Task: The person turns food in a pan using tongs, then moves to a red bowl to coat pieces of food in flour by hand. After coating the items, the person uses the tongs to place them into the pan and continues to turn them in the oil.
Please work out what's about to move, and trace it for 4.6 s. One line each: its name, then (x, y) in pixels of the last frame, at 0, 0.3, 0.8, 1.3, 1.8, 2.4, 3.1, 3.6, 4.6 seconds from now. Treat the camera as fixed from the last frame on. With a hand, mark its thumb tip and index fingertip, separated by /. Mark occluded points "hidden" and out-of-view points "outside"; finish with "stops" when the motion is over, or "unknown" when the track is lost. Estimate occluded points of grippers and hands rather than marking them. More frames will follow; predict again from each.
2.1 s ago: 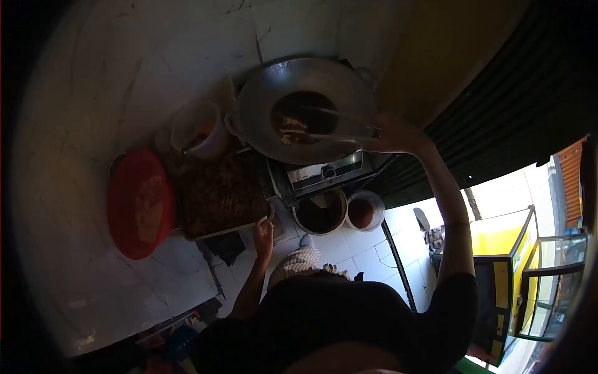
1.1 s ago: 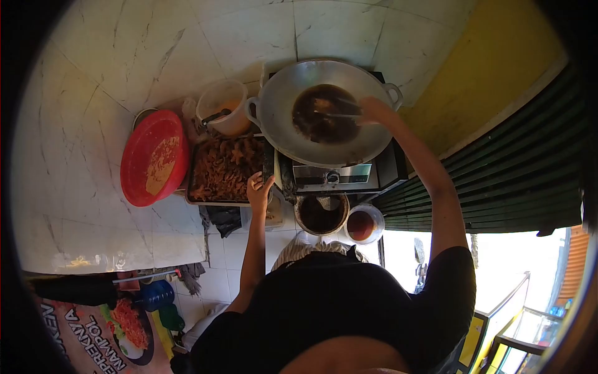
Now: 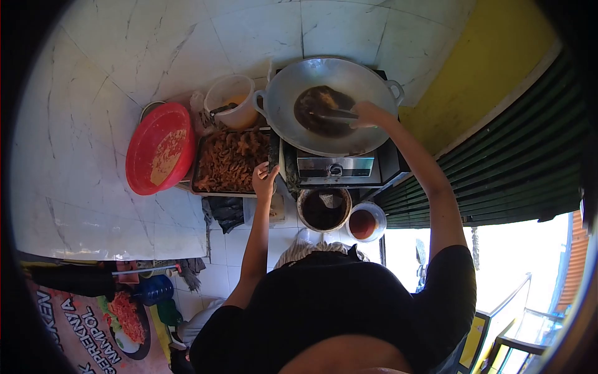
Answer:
metal tongs with green grips: (340, 115) (334, 120) (347, 107) (352, 106) (345, 114) (350, 110) (357, 112) (365, 121) (349, 126)
battered fried chicken piece: (327, 98) (326, 100) (313, 119) (314, 118) (328, 101) (326, 101) (329, 105) (335, 114) (323, 119)
right hand: (354, 125)/(355, 113) (351, 133)/(349, 120) (360, 120)/(366, 107) (367, 118)/(370, 105) (363, 125)/(359, 110) (366, 124)/(368, 112) (371, 125)/(373, 115) (377, 132)/(379, 122) (364, 136)/(365, 125)

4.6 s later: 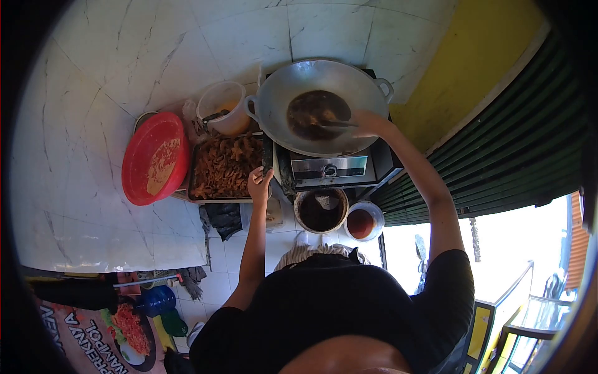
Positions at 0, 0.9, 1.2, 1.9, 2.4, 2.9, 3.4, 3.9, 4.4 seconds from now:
metal tongs with green grips: (340, 126) (348, 114) (347, 115) (355, 119) (343, 121) (343, 127) (351, 120) (351, 106) (327, 114)
battered fried chicken piece: (314, 121) (317, 126) (318, 126) (318, 123) (317, 119) (321, 121) (324, 120) (321, 123) (325, 126)
right hand: (356, 135)/(356, 124) (361, 126)/(365, 116) (361, 128)/(365, 119) (369, 128)/(373, 120) (355, 132)/(358, 122) (358, 136)/(360, 127) (366, 132)/(370, 122) (363, 116)/(367, 107) (341, 124)/(341, 113)

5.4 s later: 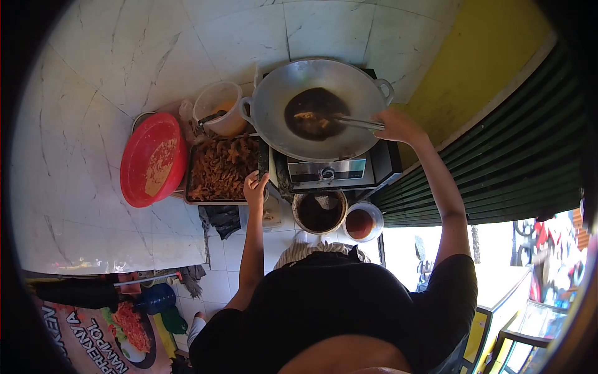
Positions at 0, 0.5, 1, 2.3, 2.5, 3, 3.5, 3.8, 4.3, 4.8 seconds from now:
metal tongs with green grips: (357, 122) (330, 108) (228, 146) (246, 162) stops
clear plastic bag: (187, 114) (187, 114) (187, 114) (187, 114) (187, 114) (187, 114) (190, 111) (174, 108) (154, 119) (159, 118)
raw chicken foot: hidden hidden hidden hidden hidden hidden hidden hidden (149, 141) (150, 161)
left hand: (267, 175)/(258, 172) (266, 222)/(263, 224) (259, 298)/(261, 301) (171, 181)/(167, 179) (169, 180)/(167, 175) (155, 194)/(160, 194) (155, 195)/(159, 194) (152, 186)/(156, 185) (147, 152)/(159, 157) (147, 164)/(150, 157)
right hand: (380, 133)/(379, 125) (353, 134)/(352, 115) (235, 176)/(238, 155) (209, 167)/(215, 157) (189, 146)/(190, 141) (211, 156)/(217, 153) (191, 127)/(197, 127) (180, 119)/(184, 120) (150, 148)/(148, 145) (154, 162)/(152, 160)

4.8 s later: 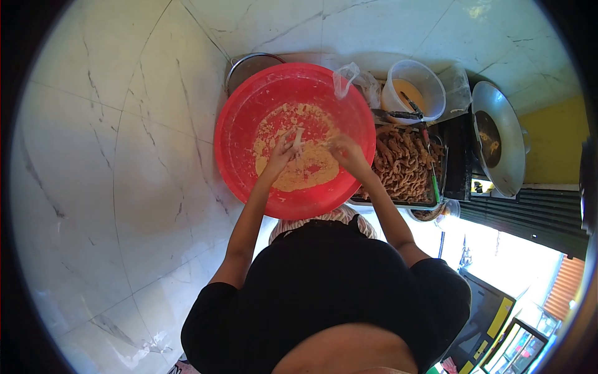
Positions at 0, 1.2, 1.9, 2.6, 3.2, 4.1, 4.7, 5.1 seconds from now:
clear plastic bag: (355, 82) (354, 77) (353, 66) (354, 72) (353, 69) (357, 76) stops
raw chicken foot: (298, 139) hidden hidden hidden hidden (286, 159) stops
raw chicken foot: hidden hidden hidden hidden (368, 87) (293, 142) (294, 136) (300, 141)
left hand: (297, 146)/(294, 131) (347, 68)/(349, 60) (352, 68)/(345, 58) (351, 69)/(348, 66) (350, 83)/(349, 73) (267, 178)/(264, 176) (296, 134)/(299, 134) (296, 137)/(300, 135)
right hand: (332, 151)/(328, 146) (378, 104)/(377, 96) (358, 98)/(368, 82) (358, 94)/(358, 92) (367, 90)/(365, 86) (296, 131)/(292, 128) (309, 140)/(309, 124) (323, 131)/(320, 123)

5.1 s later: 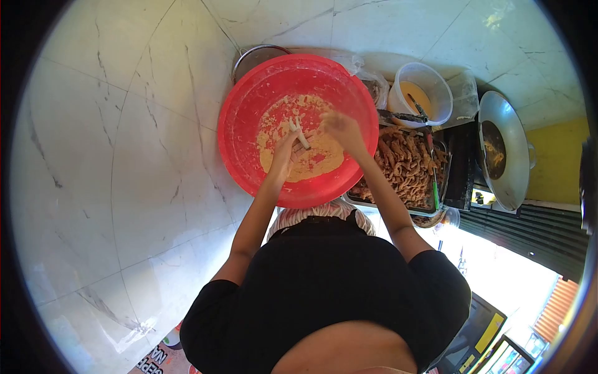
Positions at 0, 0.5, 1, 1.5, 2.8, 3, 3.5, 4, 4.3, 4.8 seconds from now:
large red plastic bowl: (298, 131) (298, 131) (296, 131) (287, 130) (279, 131) (281, 132) (287, 133) stops
raw chicken foot: (300, 135) (297, 137) (302, 154) (287, 153) hidden hidden hidden hidden hidden hidden
left hand: (296, 130)/(301, 129) (291, 133)/(300, 130) (246, 157)/(244, 148) stops
right hand: (324, 126)/(322, 118) (368, 88)/(366, 78) (337, 143)/(335, 136) (301, 157)/(295, 154) (264, 143)/(262, 137) (268, 162)/(262, 158) (273, 173)/(268, 164) (282, 174)/(280, 174) (283, 164)/(282, 152) (293, 178)/(298, 178)

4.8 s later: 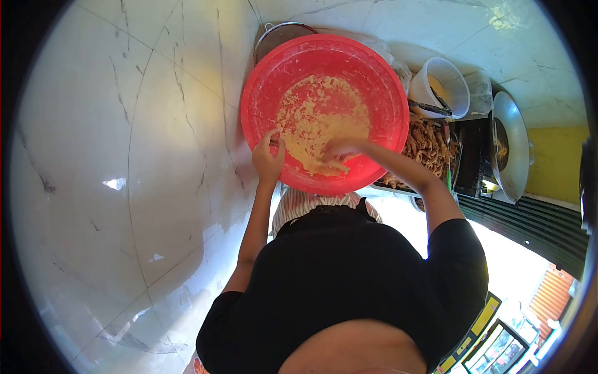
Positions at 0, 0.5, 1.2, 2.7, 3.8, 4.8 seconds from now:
left hand: (282, 140)/(278, 132) (280, 138)/(278, 131) (280, 139)/(278, 133) (284, 141)/(280, 134) (314, 150)/(325, 128) (322, 165)/(321, 149)
right hand: (323, 161)/(326, 162) (343, 152)/(343, 131) (296, 126)/(297, 125) (309, 171)/(302, 149) (349, 141)/(350, 135) (349, 143)/(350, 137)

